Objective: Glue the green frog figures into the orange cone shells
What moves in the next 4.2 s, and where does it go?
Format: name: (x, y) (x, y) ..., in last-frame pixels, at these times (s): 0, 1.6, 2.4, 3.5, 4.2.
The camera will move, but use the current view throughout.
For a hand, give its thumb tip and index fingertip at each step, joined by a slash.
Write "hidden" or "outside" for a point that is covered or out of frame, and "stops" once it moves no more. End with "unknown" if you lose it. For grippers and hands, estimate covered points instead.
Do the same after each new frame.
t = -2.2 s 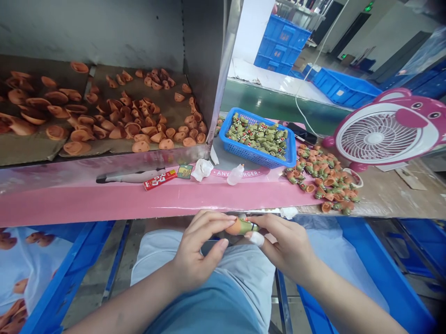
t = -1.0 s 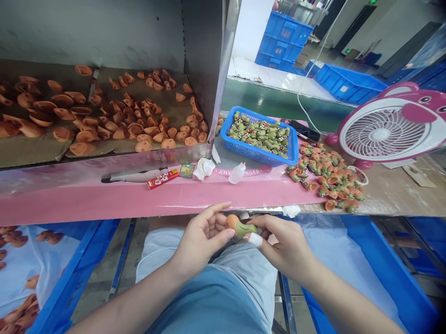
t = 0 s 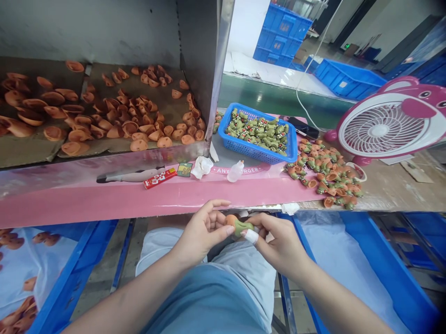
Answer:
green frog figure with orange cone shell attached: (239, 226) (283, 169) stops
clear plastic glue bottle: (236, 171) hidden (291, 263) (273, 251) (273, 247)
orange cone shell: hidden (181, 145) (220, 224) stops
left hand: (235, 227)/(231, 205) (183, 144)/(186, 138) (220, 223)/(226, 218) (217, 220)/(226, 217) (216, 222)/(228, 216)

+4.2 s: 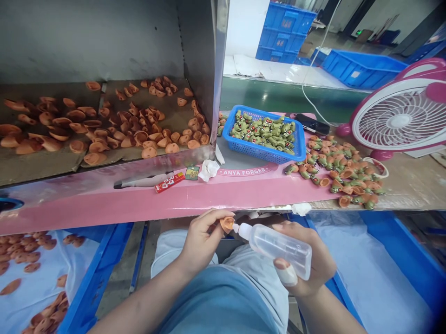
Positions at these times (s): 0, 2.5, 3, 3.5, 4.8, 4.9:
clear plastic glue bottle: (277, 248) (245, 171) stops
orange cone shell: (227, 224) hidden hidden hidden (238, 229) (239, 228)
green frog figure: hidden hidden hidden (288, 157) (249, 231) (250, 230)
right hand: (274, 258)/(282, 227) (262, 178)/(257, 158) (271, 119)/(272, 119) (287, 158)/(287, 152) (267, 236)/(250, 231) (268, 236)/(251, 230)

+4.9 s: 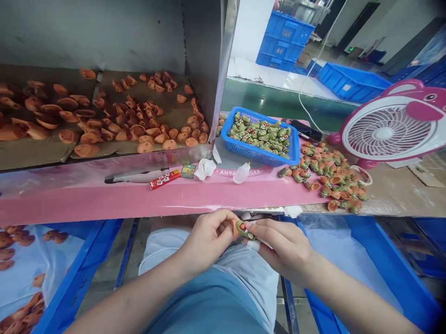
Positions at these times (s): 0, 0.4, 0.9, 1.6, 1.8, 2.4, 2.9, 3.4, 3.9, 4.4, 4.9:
orange cone shell: (234, 227) (237, 232) (238, 229) (242, 227) (242, 223) (243, 224) (246, 238) (237, 226) (237, 227) (241, 224) (241, 223)
green frog figure: (245, 229) (249, 227) (250, 228) (255, 235) (254, 232) (254, 232) (260, 246) (246, 232) (245, 235) (253, 223) (254, 222)
left hand: (238, 227)/(244, 230) (241, 225)/(243, 224) (242, 223)/(241, 219) (239, 226)/(246, 221) (243, 233)/(244, 214) (246, 236)/(246, 214) (245, 250)/(248, 224) (244, 234)/(242, 220) (243, 236)/(241, 220) (232, 238)/(244, 222) (233, 225)/(237, 214)
right hand: (262, 235)/(246, 229) (265, 233)/(251, 227) (262, 238)/(252, 228) (255, 245)/(255, 233) (252, 242)/(257, 234) (253, 237)/(259, 237) (259, 256)/(259, 247) (246, 230)/(251, 239) (248, 233)/(250, 240) (253, 231)/(253, 220) (261, 231)/(253, 222)

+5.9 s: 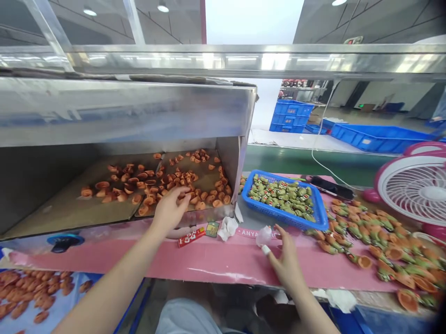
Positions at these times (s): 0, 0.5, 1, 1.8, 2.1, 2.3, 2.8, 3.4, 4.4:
clear plastic glue bottle: (266, 236) (295, 250) (309, 285) outside outside outside outside outside outside
orange cone shell: hidden hidden (224, 263) (246, 305) stops
left hand: (189, 196)/(190, 191) (204, 166)/(204, 163) (229, 262)/(228, 254) (245, 300)/(250, 296) stops
right hand: (269, 248)/(276, 228) (286, 254)/(290, 242) (311, 295)/(320, 278) outside/(315, 333) outside/(313, 329) outside/(311, 331) outside outside/(302, 329) outside/(303, 327)

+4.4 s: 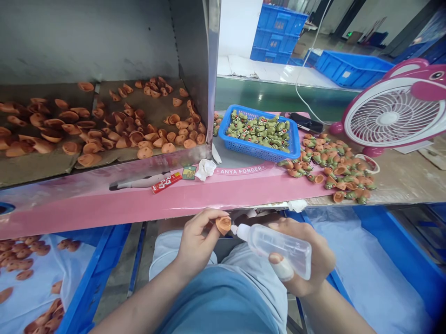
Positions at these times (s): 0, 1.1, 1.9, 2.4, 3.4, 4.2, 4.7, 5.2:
clear plastic glue bottle: (277, 248) (274, 245) (274, 244) (259, 201) (247, 169) (242, 164) (239, 162) (239, 162)
orange cone shell: (223, 225) (224, 224) (223, 224) (218, 216) (186, 211) (178, 207) (174, 208) (179, 208)
left hand: (222, 222)/(228, 218) (223, 221)/(230, 217) (222, 220)/(229, 216) (220, 214)/(221, 210) (186, 209)/(187, 203) (179, 205)/(179, 199) (179, 204)/(177, 199) unknown

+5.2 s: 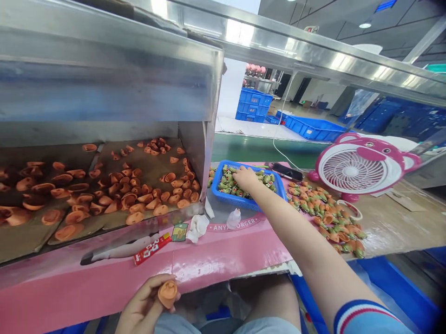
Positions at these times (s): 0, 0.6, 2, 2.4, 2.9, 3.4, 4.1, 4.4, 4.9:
orange cone shell: (169, 292) (176, 291) (234, 302) (233, 305) (234, 300) (240, 312) outside outside (235, 332)
green frog figure: hidden hidden (249, 300) (241, 303) (242, 300) (252, 304) outside outside (248, 326)
right hand: (231, 177)/(231, 173) (256, 184)/(257, 179) (264, 306)/(252, 299) (262, 306)/(242, 300) (260, 304)/(242, 301) (269, 310)/(252, 304) outside outside outside/(246, 319)

